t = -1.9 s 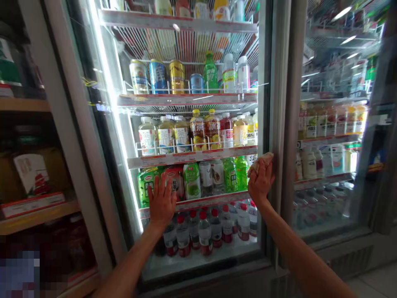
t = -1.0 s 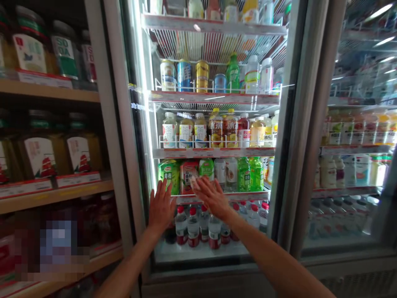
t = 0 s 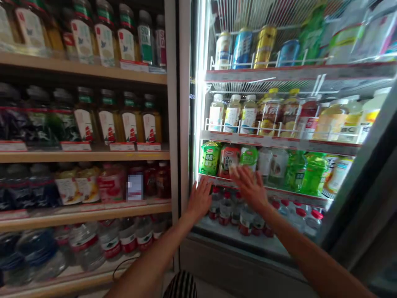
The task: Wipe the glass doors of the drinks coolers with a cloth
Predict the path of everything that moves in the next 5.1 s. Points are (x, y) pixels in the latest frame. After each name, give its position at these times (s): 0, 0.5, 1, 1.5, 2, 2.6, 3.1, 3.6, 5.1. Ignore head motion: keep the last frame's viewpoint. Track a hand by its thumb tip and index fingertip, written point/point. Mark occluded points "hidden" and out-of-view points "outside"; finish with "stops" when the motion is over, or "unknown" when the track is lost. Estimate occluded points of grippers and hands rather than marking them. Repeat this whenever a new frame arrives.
small beige cleaning cloth: (239, 174) (256, 175) (302, 170) (359, 160) (377, 146) outside outside outside hidden
left hand: (208, 196)/(211, 183) (216, 203)/(220, 189) (226, 203)/(231, 189) (254, 187)/(262, 174) (269, 170)/(279, 159) (329, 63)/(339, 32) outside outside unknown
right hand: (241, 186)/(230, 176) (254, 188)/(247, 175) (291, 184)/(295, 169) (340, 172)/(352, 157) (358, 159)/(374, 142) outside outside outside unknown

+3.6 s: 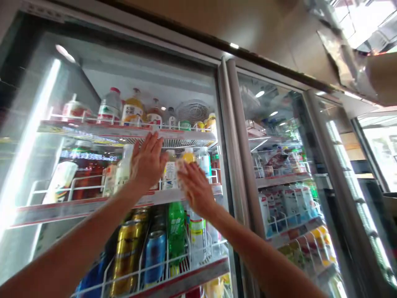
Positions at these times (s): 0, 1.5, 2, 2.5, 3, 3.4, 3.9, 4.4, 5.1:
framed glass cooler door: (127, 219) hidden (215, 235) (133, 270) hidden hidden hidden hidden hidden

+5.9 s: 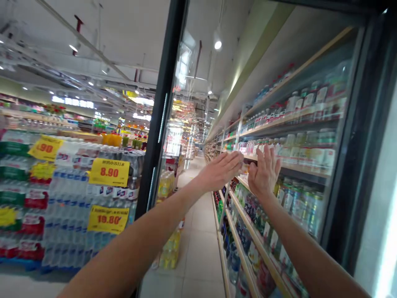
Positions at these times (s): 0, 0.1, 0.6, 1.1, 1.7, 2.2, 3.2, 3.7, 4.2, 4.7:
small beige cleaning cloth: (237, 163) (218, 144) (218, 145) (253, 140) (233, 168) (216, 176) (238, 203) (238, 210) (236, 216) (237, 216)
left hand: (221, 159)/(231, 147) (216, 149)/(220, 136) (209, 165)/(203, 139) (201, 162)/(197, 141) (204, 173)/(198, 153) (201, 182)/(197, 162) (210, 207)/(211, 188) stops
right hand: (252, 165)/(256, 148) (252, 165)/(256, 149) (205, 155)/(206, 139) (250, 151)/(251, 138) (238, 178)/(235, 162) (224, 189)/(219, 173) (237, 216)/(237, 199) (239, 224)/(237, 208) (238, 228)/(235, 211) (237, 229)/(234, 213)

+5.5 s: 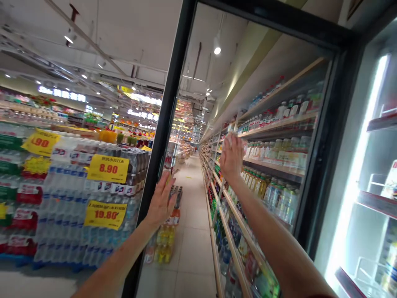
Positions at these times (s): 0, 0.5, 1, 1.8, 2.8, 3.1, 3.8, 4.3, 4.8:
small beige cleaning cloth: (232, 141) (206, 138) (218, 169) (215, 218) (250, 193) (268, 180) (269, 175) (243, 168) (229, 153)
left hand: (173, 194)/(173, 179) (165, 203)/(167, 186) (177, 196)/(178, 178) (191, 218)/(200, 209) (211, 189)/(213, 173) (211, 190)/(212, 173) unknown
right hand: (222, 157)/(223, 142) (197, 154)/(196, 140) (210, 185)/(206, 173) (220, 225)/(213, 213) (246, 200)/(248, 187) (257, 191)/(261, 179) (264, 183)/(265, 171) (243, 178)/(239, 166) (230, 161)/(225, 150)

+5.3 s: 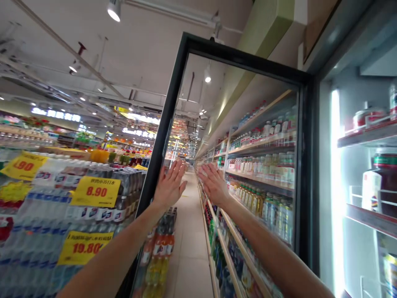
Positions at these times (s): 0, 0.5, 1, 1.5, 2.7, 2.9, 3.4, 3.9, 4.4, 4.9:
small beige cleaning cloth: (205, 171) (171, 176) (166, 191) (216, 162) (233, 195) (221, 192) (215, 190) (209, 181) (181, 183) (182, 189)
left hand: (185, 182)/(186, 166) (168, 171)/(164, 153) (166, 172)/(163, 154) (214, 172)/(213, 157) (232, 206)/(237, 196) (220, 200)/(227, 191) (216, 196)/(223, 187) (212, 188)/(216, 178) (191, 195)/(194, 183) (187, 207)/(194, 196)
right hand: (212, 179)/(205, 168) (174, 185)/(165, 178) (172, 198)/(160, 192) (210, 174)/(217, 157) (256, 183)/(263, 171) stops

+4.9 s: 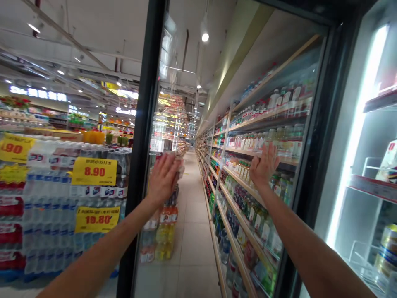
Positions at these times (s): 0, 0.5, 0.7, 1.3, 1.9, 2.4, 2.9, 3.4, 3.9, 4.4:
small beige cleaning cloth: (174, 165) (181, 155) (212, 198) (223, 136) (203, 137) (202, 159) (214, 168) (218, 176) (209, 185) (191, 196)
left hand: (181, 183)/(188, 172) (189, 172)/(194, 158) (208, 199)/(220, 193) (230, 153)/(234, 142) (211, 149)/(215, 136) (203, 168)/(210, 156) (212, 173)/(220, 162) (215, 184)/(223, 174) (203, 186)/(215, 179) (188, 197)/(199, 189)

